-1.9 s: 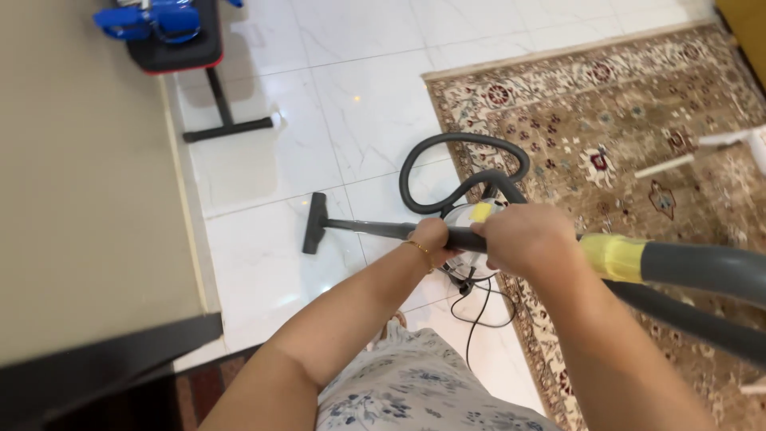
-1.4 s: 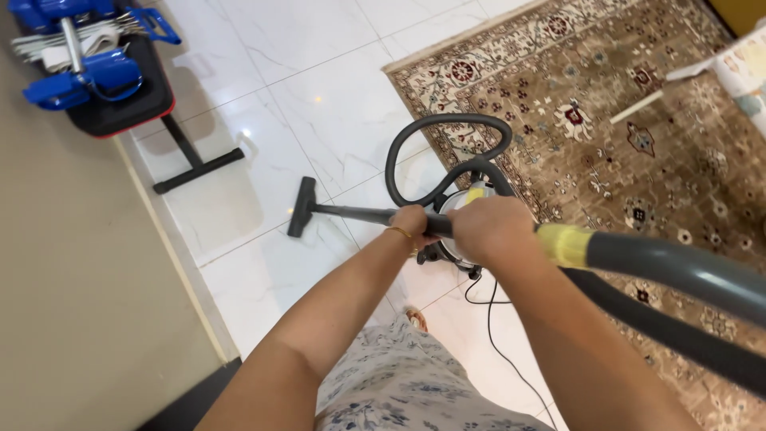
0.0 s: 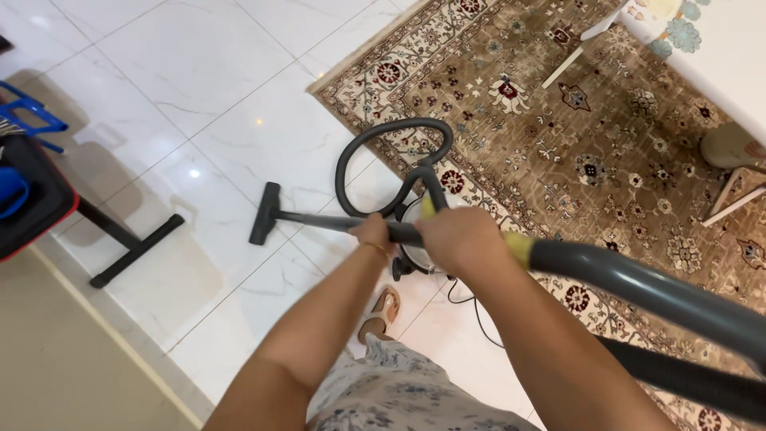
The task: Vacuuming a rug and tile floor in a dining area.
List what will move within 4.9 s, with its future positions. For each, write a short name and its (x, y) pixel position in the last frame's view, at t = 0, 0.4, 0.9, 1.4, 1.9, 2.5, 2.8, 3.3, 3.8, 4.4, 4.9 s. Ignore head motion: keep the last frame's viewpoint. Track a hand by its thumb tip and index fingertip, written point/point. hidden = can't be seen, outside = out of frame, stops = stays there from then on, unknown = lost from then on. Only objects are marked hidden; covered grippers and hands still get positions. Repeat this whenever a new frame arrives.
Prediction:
dark gray vacuum wand with floor nozzle: (402, 232) (402, 201) (401, 178) (427, 129) (405, 108) (470, 137) (478, 112) (503, 133) (508, 160) (514, 199) (499, 293)
gray vacuum cleaner canister: (421, 239) (421, 239) (421, 239) (421, 239) (421, 239) (421, 239) (421, 239) (421, 239) (431, 247) (438, 295) (409, 375)
left hand: (376, 214)/(357, 227) (374, 190)/(348, 207) (381, 168)/(355, 179) (419, 119)/(400, 128) (404, 109)/(400, 116) (468, 141)/(468, 149) (483, 130)/(487, 135) (495, 115)/(496, 125) (514, 141)/(505, 144) (516, 178)/(499, 173) (505, 269)/(490, 254)
right hand: (430, 236)/(430, 240) (443, 200)/(431, 200) (431, 183)/(423, 157) (448, 121)/(450, 92) (411, 79)/(415, 89) (494, 113)/(475, 108) (489, 73)/(480, 80) (458, 212)/(458, 213) (424, 227)/(434, 219) (434, 289)/(457, 287) (411, 381)/(419, 379)

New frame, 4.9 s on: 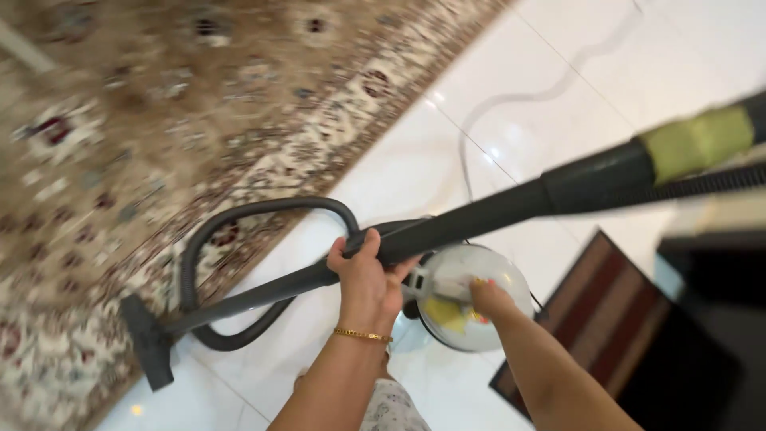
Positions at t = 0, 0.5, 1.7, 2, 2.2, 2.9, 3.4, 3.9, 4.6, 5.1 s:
dark gray vacuum wand with floor nozzle: (407, 241) (453, 230) (366, 277) (289, 292) (309, 291) (362, 228) (125, 159) (128, 174) (153, 179) (270, 215)
gray vacuum cleaner canister: (469, 297) (482, 297) (497, 303) stops
left hand: (375, 234)/(348, 238) (432, 214)/(395, 209) (333, 243)/(304, 234) (279, 250)/(255, 256) (305, 248)/(306, 249) (329, 201)/(284, 232) (144, 134)/(135, 157) (143, 146)/(119, 162) (196, 192)/(166, 203) (314, 219)/(272, 217)
right hand: (478, 300)/(474, 288) (491, 303)/(485, 290) (593, 352)/(568, 281) (499, 403)/(477, 327) outside/(474, 335) (679, 263)/(626, 167) (106, 212)/(163, 160) (97, 199)/(119, 174) (175, 215)/(188, 211) (329, 256)/(332, 248)

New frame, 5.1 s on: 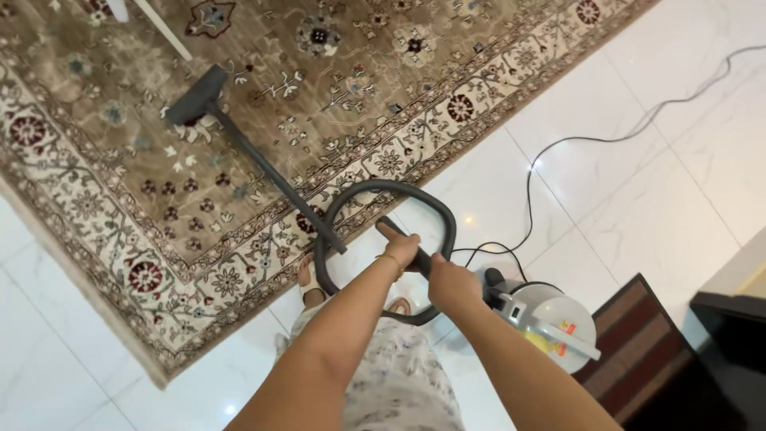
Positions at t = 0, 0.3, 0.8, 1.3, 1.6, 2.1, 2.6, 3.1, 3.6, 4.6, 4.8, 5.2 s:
dark gray vacuum wand with floor nozzle: (389, 230) (375, 235) (358, 250) (347, 250) (348, 235) (335, 209) (307, 177) (290, 176) (323, 204) (379, 181) (365, 156) (319, 95)
left hand: (419, 237)/(379, 226) (359, 255)/(356, 244) (338, 240)/(341, 253) (337, 234)/(336, 244) (338, 217)/(340, 224) (323, 190)/(327, 197) (297, 158)/(312, 169) (294, 163)/(299, 173) (322, 191)/(325, 198) (373, 162)/(352, 172) (365, 137)/(344, 142) (321, 83)/(288, 81)
right hand: (442, 277)/(443, 269) (414, 268)/(413, 260) (395, 278)/(396, 271) (387, 280)/(385, 272) (391, 270)/(390, 260) (380, 253)/(381, 239) (349, 206)/(348, 194) (297, 186)/(302, 171) (331, 214)/(336, 205) (399, 207)/(395, 171) (384, 173)/(377, 141) (325, 93)/(323, 74)

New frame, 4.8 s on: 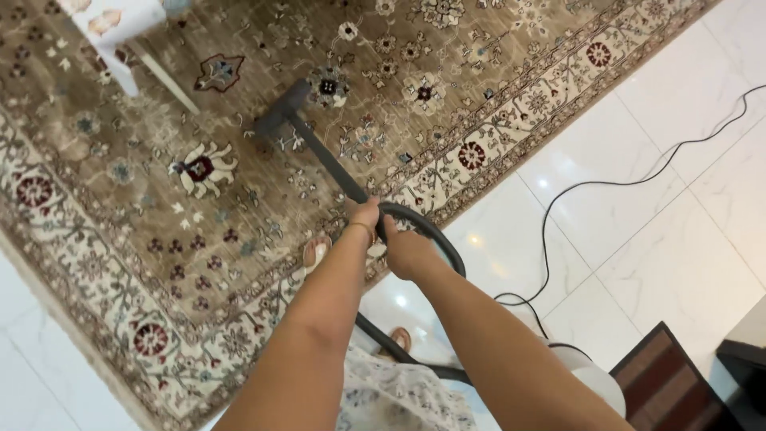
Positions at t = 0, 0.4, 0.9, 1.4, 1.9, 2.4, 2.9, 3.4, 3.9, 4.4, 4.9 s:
dark gray vacuum wand with floor nozzle: (378, 223) (331, 161) (292, 131) (322, 161) (409, 239) (518, 319) (505, 301) (534, 267) (407, 113) (334, 62) (363, 90)
left hand: (377, 197)/(356, 199) (332, 144)/(299, 140) (288, 115)/(266, 114) (318, 141)/(289, 143) (401, 217)/(367, 210) (500, 294)/(462, 285) (494, 274)/(493, 280) (515, 235)/(511, 243) (388, 89)/(352, 101) (321, 47)/(289, 53) (346, 80)/(318, 78)
right hand: (401, 252)/(393, 216) (339, 168)/(337, 146) (299, 126)/(293, 109) (329, 161)/(324, 142) (429, 262)/(414, 222) (562, 363)/(523, 308) (546, 327)/(516, 292) (583, 301)/(544, 255) (442, 120)/(425, 91) (356, 64)/(339, 36) (391, 101)/(371, 73)

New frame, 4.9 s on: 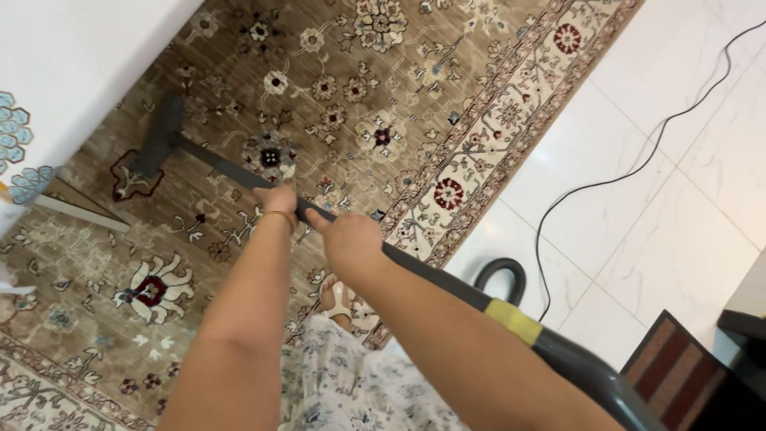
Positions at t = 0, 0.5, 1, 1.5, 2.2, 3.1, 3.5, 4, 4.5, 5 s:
dark gray vacuum wand with floor nozzle: (305, 210) (365, 215) (444, 239) (561, 282) (711, 322) (400, 92) (339, 45) (340, 66) (380, 72) (489, 122)
left hand: (282, 186)/(247, 188) (337, 192)/(306, 198) (413, 215)/(378, 222) (516, 252)/(475, 258) (660, 285)/(599, 278) (373, 75)/(333, 80) (324, 32)/(289, 31) (321, 52)/(291, 55) (370, 61)/(335, 61) (437, 107)/(398, 107)
right hand: (341, 242)/(308, 209) (418, 249)/(377, 213) (510, 275)/(467, 241) (674, 328)/(614, 290) outside (457, 96)/(420, 67) (377, 67)/(351, 25) (371, 80)/(349, 49) (423, 84)/(396, 50) (550, 131)/(513, 104)

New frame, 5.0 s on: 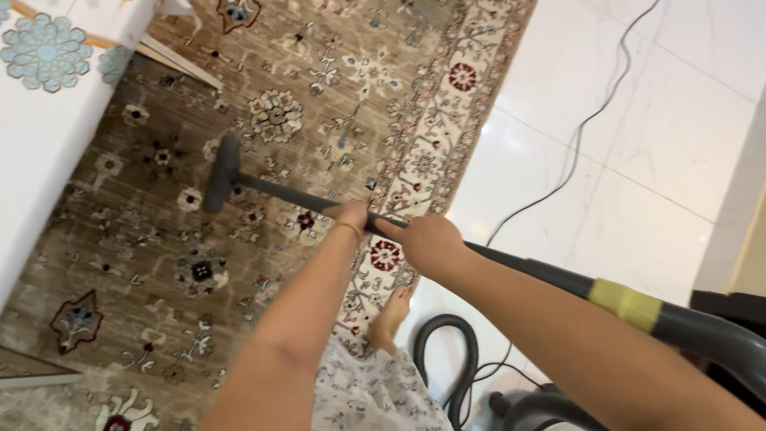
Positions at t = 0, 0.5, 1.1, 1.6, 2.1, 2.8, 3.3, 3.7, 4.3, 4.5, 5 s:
dark gray vacuum wand with floor nozzle: (375, 223) (468, 252) (520, 239) (381, 160) (348, 147) (443, 159) (538, 184) (555, 180) (555, 143) (531, 134) (423, 55)
left hand: (332, 208)/(298, 215) (416, 242)/(380, 243) (423, 241)/(386, 242) (350, 145)/(317, 155) (332, 142)/(303, 151) (417, 155)/(383, 167) (504, 179)/(465, 188) (519, 176)/(478, 187) (518, 141)/(476, 150) (498, 130)/(466, 143) (396, 62)/(360, 78)
right hand: (414, 242)/(377, 220) (536, 276)/(485, 252) (616, 278)/(552, 239) (426, 174)/(387, 146) (380, 159)/(352, 131) (498, 158)/(462, 135) (623, 185)/(569, 158) (650, 179)/(592, 153) (654, 142)/(595, 118) (623, 127)/(569, 105) (489, 31)/(444, 16)

